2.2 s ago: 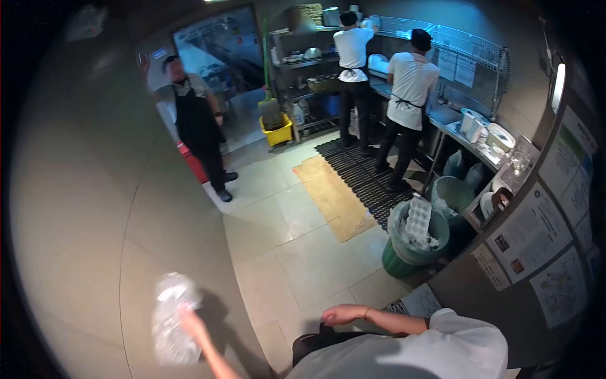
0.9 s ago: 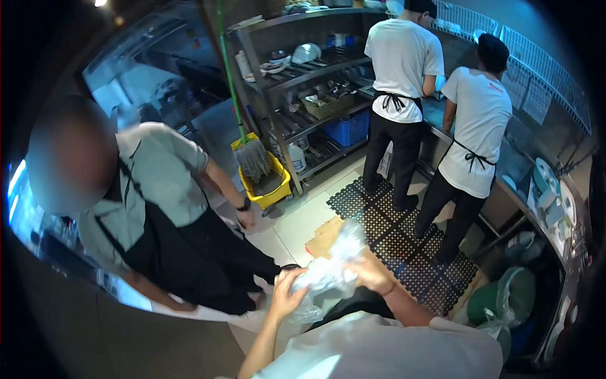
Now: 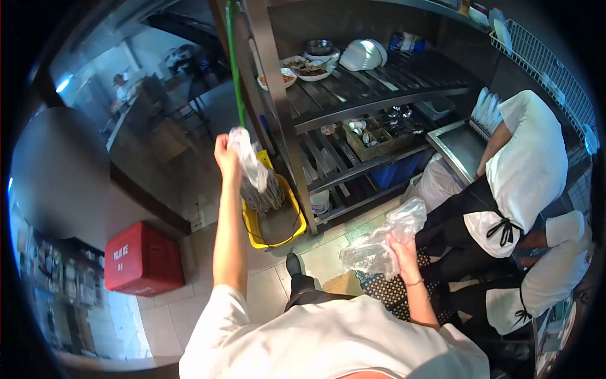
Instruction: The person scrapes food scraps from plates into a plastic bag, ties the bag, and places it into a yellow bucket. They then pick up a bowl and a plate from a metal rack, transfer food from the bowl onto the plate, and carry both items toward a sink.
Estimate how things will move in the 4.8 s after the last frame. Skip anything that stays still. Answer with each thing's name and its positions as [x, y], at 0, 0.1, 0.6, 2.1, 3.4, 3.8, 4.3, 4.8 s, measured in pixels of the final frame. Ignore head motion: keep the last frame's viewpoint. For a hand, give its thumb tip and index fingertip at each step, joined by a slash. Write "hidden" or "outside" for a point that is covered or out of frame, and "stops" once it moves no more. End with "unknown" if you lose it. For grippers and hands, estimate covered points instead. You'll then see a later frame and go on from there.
clear plastic bag: [383, 239] [372, 238] [343, 222] [182, 189] [206, 164] [207, 147] [206, 149] [214, 151]
clear plastic bag: [248, 159] [260, 127] [279, 136] [256, 105] stops
white dish with brown sauce: [311, 68] [311, 68] [311, 68] [311, 68] [311, 68] [311, 68] [317, 72] [338, 70]
fish head and bones: hidden hidden hidden [300, 61] [300, 61] [300, 61] [304, 62] [317, 57]
left hand: [233, 134]/[232, 137] [245, 103]/[246, 102] [288, 118]/[298, 116] [192, 178]/[194, 175] [206, 158]/[210, 154] [195, 156]/[200, 146] [195, 158]/[202, 144] [201, 159]/[210, 145]
right hand: [390, 234]/[393, 224] [376, 240]/[383, 228] [337, 228]/[351, 222] [185, 183]/[185, 185] [271, 65]/[288, 65] [321, 72]/[323, 79] [321, 75]/[319, 77] [329, 72]/[334, 74]

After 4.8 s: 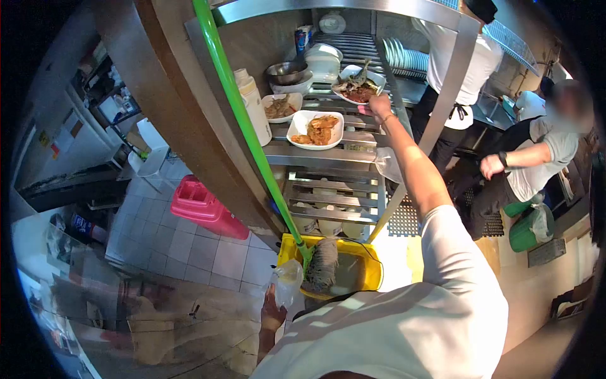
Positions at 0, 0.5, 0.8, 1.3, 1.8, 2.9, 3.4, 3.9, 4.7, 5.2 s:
clear plastic bag: [286, 280] [291, 279] [293, 273] [291, 273] [275, 290] [281, 285] [292, 273] [307, 249] [311, 237] [308, 229]
white dish with brown sauce: [359, 86] [363, 101] [366, 105] [365, 107] [365, 107] [364, 107] [366, 105] [357, 166] [336, 228] hidden
fish head and bones: [354, 80] [359, 97] [362, 101] [365, 100] [362, 100] [304, 128] stops
left hand: [282, 305]/[272, 282] [284, 300]/[277, 277] [292, 296]/[285, 271] [290, 299]/[280, 275] [285, 307]/[272, 284] [286, 304]/[273, 282] [301, 296]/[289, 269] [316, 257]/[306, 224] [327, 245]/[322, 200] [323, 227]/[309, 185]
right hand: [367, 91]/[366, 91] [369, 106]/[368, 103] [373, 112]/[372, 108] [378, 85]/[379, 88] [370, 79]/[375, 84] [385, 90]/[395, 96] [375, 111]/[372, 105] [389, 182]/[374, 175] [349, 231]/[343, 212] [331, 227]/[335, 224]

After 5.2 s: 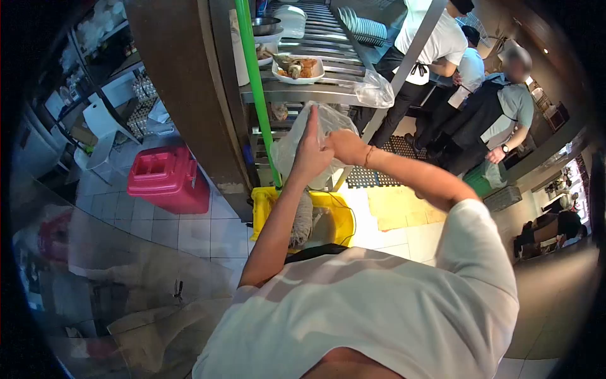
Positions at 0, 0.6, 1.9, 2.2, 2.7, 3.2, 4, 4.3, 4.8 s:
clear plastic bag: [311, 147] [313, 157] [318, 195] [318, 191] [324, 179] [309, 205] [367, 151] [413, 147] [464, 221]
left hand: [325, 144]/[312, 103] [340, 149]/[327, 106] [309, 212]/[291, 183] [313, 207]/[288, 178] [310, 198]/[296, 157] [295, 219]/[276, 185] [370, 148]/[381, 103] [438, 83]/[446, 68] [488, 155]/[487, 137]
right hand: [327, 149]/[330, 146] [342, 147]/[347, 146] [330, 154]/[334, 150] [332, 147]/[335, 147] [389, 116]/[379, 121] [371, 120]/[360, 122] [336, 183]/[353, 144] [408, 166]/[389, 139] [468, 248]/[436, 214]

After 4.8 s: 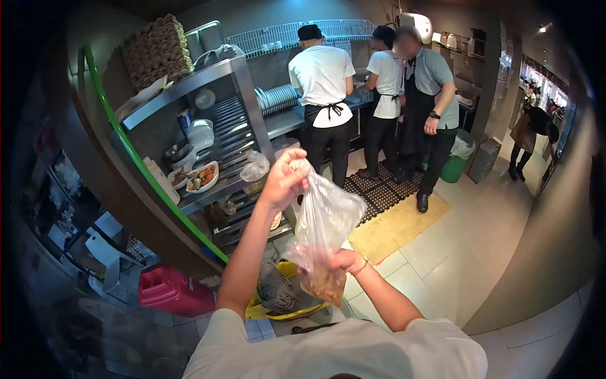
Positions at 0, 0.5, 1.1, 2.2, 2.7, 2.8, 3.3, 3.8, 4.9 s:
clear plastic bag: [322, 237] [344, 273] [269, 313] [260, 312] [260, 311] [258, 310] [251, 313] [262, 310] [267, 308]
left hand: [307, 168]/[304, 152] [346, 245]/[348, 220] [230, 303]/[232, 298] [254, 294]/[262, 293] [258, 300]/[261, 291] [255, 300]/[259, 291] [245, 304]/[247, 300] [257, 304]/[255, 297] [269, 308]/[270, 301]
right hand: [340, 259]/[301, 243] [332, 281]/[323, 281] [255, 313]/[262, 319] [259, 305]/[258, 295] [254, 308]/[251, 297] [254, 307]/[251, 298] [244, 309]/[245, 304] [262, 296]/[263, 293] [263, 304]/[258, 299]

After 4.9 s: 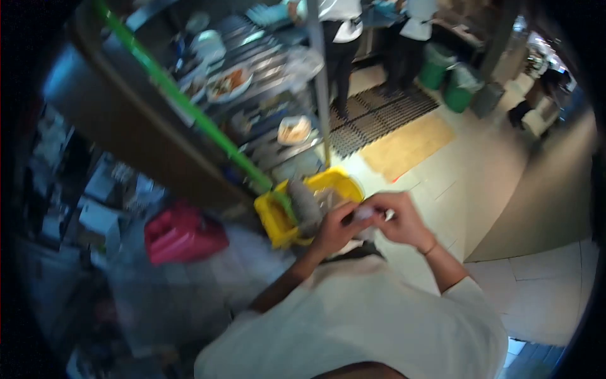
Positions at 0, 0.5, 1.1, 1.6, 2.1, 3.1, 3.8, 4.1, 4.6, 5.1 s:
clear plastic bag: [364, 220] [344, 184] [225, 150] [209, 146] [218, 126] [238, 119] [248, 122] [248, 122] [248, 122] hidden
left hand: [367, 220]/[364, 212] [343, 181]/[342, 175] [223, 144]/[218, 150] [213, 144]/[206, 144] [215, 133]/[211, 130] [235, 122]/[227, 120] [235, 130]/[227, 120] [225, 145]/[220, 132] [229, 130]/[224, 129] [302, 142]/[298, 140]
right hand: [373, 213]/[366, 208] [374, 170]/[368, 151] [386, 168]/[382, 164] [337, 212]/[336, 212] [331, 217]/[331, 215] [332, 220]/[331, 219] [329, 219]/[328, 218] [331, 216]/[329, 214] [343, 209]/[342, 207] [376, 168]/[374, 166]

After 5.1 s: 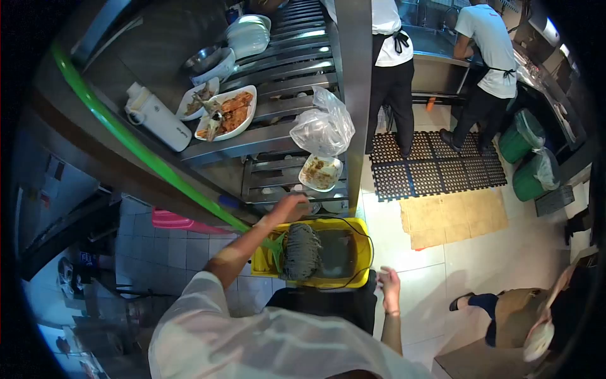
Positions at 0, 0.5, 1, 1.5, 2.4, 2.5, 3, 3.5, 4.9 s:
clear plastic bag: [323, 125] [341, 134] [268, 189] [288, 243] [290, 270] [289, 272] [267, 263] [289, 173] [288, 237]
white dish of fish in pale sauce: [198, 99] [198, 99] [198, 99] [198, 99] [198, 99] [198, 99] [200, 100] [205, 93] [232, 171]
left hand: [309, 207]/[308, 201] [337, 165]/[333, 168] [282, 246]/[267, 235] [259, 270]/[261, 245] [253, 280]/[240, 249] [256, 284]/[247, 255] [248, 270]/[242, 247] [224, 146]/[237, 143] [259, 247]/[240, 215]
right hand: [381, 272]/[381, 267] [383, 192]/[388, 158] [285, 217]/[285, 209] [332, 246]/[329, 241] [232, 227]/[220, 213] [204, 90]/[205, 92] [212, 86]/[214, 88] [224, 76]/[224, 81] [285, 129]/[281, 117]

